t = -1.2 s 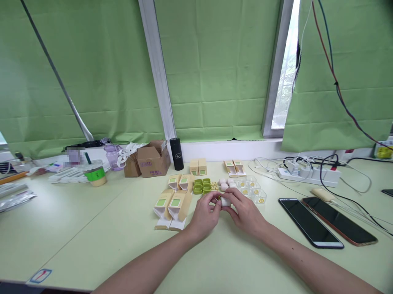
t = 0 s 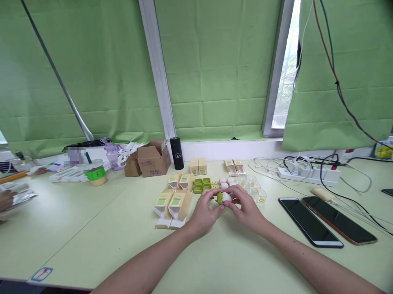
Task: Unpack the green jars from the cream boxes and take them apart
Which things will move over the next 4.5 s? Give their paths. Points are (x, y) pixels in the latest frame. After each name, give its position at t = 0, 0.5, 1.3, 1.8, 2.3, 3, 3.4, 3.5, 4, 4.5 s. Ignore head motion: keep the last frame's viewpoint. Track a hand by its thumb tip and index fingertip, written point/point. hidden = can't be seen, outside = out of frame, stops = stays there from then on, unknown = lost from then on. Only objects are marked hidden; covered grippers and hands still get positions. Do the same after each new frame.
white inner jar: (227, 197) (227, 195) (238, 184) (239, 184) (236, 186) hidden hidden hidden hidden hidden
green square jar lid: (220, 198) (221, 196) (216, 192) (217, 192) (216, 192) (212, 188) (212, 188) (212, 188) (213, 189) (215, 190)
left hand: (225, 206)/(222, 191) (225, 202)/(221, 191) (218, 195)/(214, 185) (219, 195)/(214, 186) (218, 195)/(213, 185) (212, 192)/(207, 183) (213, 193)/(208, 184) (213, 193)/(208, 184) (215, 193)/(210, 184) (220, 197)/(213, 187)
right hand: (227, 200)/(223, 194) (226, 196)/(224, 193) (243, 180)/(237, 183) (237, 186)/(236, 179) (231, 189)/(233, 176) (229, 194)/(223, 189) (229, 195)/(223, 190) (229, 194)/(224, 188) (231, 193)/(226, 187) (224, 200)/(220, 187)

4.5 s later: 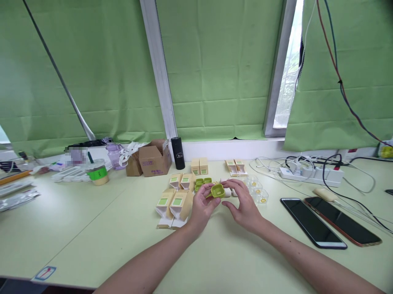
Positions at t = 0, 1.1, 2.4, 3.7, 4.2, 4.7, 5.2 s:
green square jar lid: (217, 190) (225, 193) (226, 198) (226, 194) (224, 194) (225, 199) (226, 199)
left hand: (222, 198)/(215, 187) (222, 195)/(218, 189) (219, 199)/(220, 199) (224, 202)/(221, 186) (224, 200)/(222, 187) (224, 204)/(226, 191) (224, 205)/(228, 192)
right hand: (227, 200)/(222, 188) (225, 200)/(225, 188) (225, 205)/(223, 191) (229, 200)/(225, 184) (230, 200)/(225, 188) (232, 198)/(225, 198) (233, 198)/(226, 201)

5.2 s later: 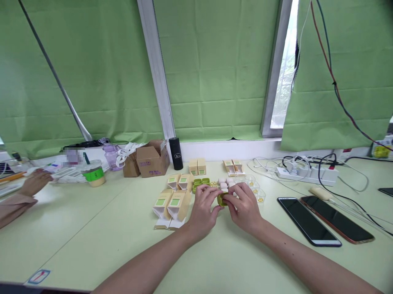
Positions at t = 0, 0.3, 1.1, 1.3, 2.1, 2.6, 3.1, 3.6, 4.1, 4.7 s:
green square jar lid: (222, 199) (222, 199) (222, 198) (222, 198) (221, 196) (218, 194) (202, 180) (201, 180) (201, 180) (207, 184)
small gold lid ring: hidden hidden hidden hidden (222, 197) (221, 197) (219, 193) (216, 192) (214, 191) hidden
left hand: (221, 205)/(224, 192) (220, 204)/(225, 193) (220, 202)/(223, 191) (220, 202)/(222, 190) (218, 201)/(221, 189) (215, 199)/(218, 187) (203, 187)/(199, 176) (201, 186)/(196, 176) (202, 184)/(199, 178) (204, 184)/(206, 188)
right hand: (229, 198)/(223, 200) (230, 197)/(224, 201) (229, 196)/(225, 201) (228, 196)/(224, 201) (228, 197)/(224, 201) (227, 198)/(223, 202) (226, 191)/(223, 195) (216, 190)/(214, 193) (218, 189)/(216, 192) (221, 213)/(219, 217)

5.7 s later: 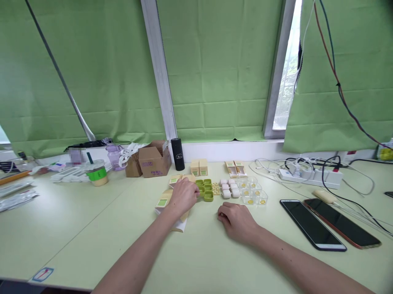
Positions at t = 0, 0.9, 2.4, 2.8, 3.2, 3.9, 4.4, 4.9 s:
cream box with green label: (203, 169) (203, 169) (203, 169) (203, 169) (208, 170) (226, 193) (226, 205) (223, 206)
left hand: (197, 192)/(198, 198) (192, 198)/(194, 204) (201, 172)/(201, 165) (203, 173)/(205, 169) (205, 171)/(208, 165) (219, 193)/(222, 188) (219, 206)/(220, 192) (212, 205)/(216, 195)
right hand: (223, 216)/(221, 219) (223, 217)/(220, 219) (228, 216)/(225, 217) (226, 217)/(220, 214) (223, 217)/(220, 214) (241, 188)/(241, 187) (238, 202)/(234, 198) (236, 203)/(230, 198)

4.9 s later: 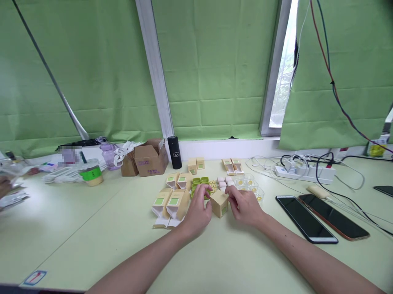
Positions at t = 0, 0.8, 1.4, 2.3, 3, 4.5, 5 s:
cream box with green label: (219, 203) (219, 202) (218, 199) (217, 196) (217, 197) (222, 203) (222, 202)
left hand: (208, 203)/(213, 193) (212, 208)/(213, 190) (221, 207)/(215, 194) (212, 202)/(218, 198) (213, 205)/(218, 201) (219, 209)/(220, 196) (220, 210)/(220, 188)
right hand: (232, 201)/(227, 196) (234, 193)/(227, 190) (230, 194)/(228, 189) (226, 205)/(223, 189) (226, 207)/(222, 193) (236, 184)/(234, 180) (239, 192)/(229, 182)

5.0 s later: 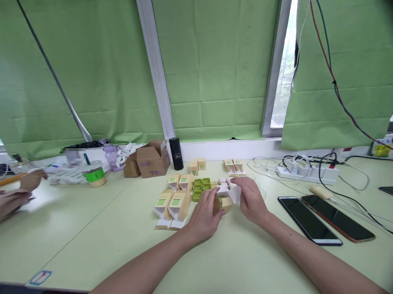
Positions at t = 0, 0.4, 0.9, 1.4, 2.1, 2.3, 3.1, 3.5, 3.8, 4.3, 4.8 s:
cream box with green label: (223, 203) (222, 202) (219, 201) (218, 201) (218, 198) (217, 197) (208, 185) (207, 186) (209, 187) (208, 188) (213, 194)
green-lidded clear jar: hidden hidden (223, 200) (222, 200) (222, 197) (223, 197) (231, 193) (231, 198) (227, 205) (226, 209) (226, 210)
left hand: (222, 210)/(221, 189) (221, 211)/(220, 189) (221, 212)/(218, 189) (221, 211)/(220, 189) (214, 207)/(220, 189) (212, 206)/(218, 188) (209, 193)/(201, 175) (208, 187)/(199, 177) (205, 186)/(203, 180) (203, 187)/(204, 182) (209, 190)/(212, 185)
right hand: (241, 193)/(230, 183) (237, 201)/(225, 197) (232, 209)/(220, 198) (230, 202)/(223, 194) (227, 197)/(228, 201) (227, 194)/(229, 199) (235, 183)/(238, 188) (231, 188)/(233, 193) (228, 197)/(228, 200) (226, 201)/(227, 204) (222, 197)/(220, 193)

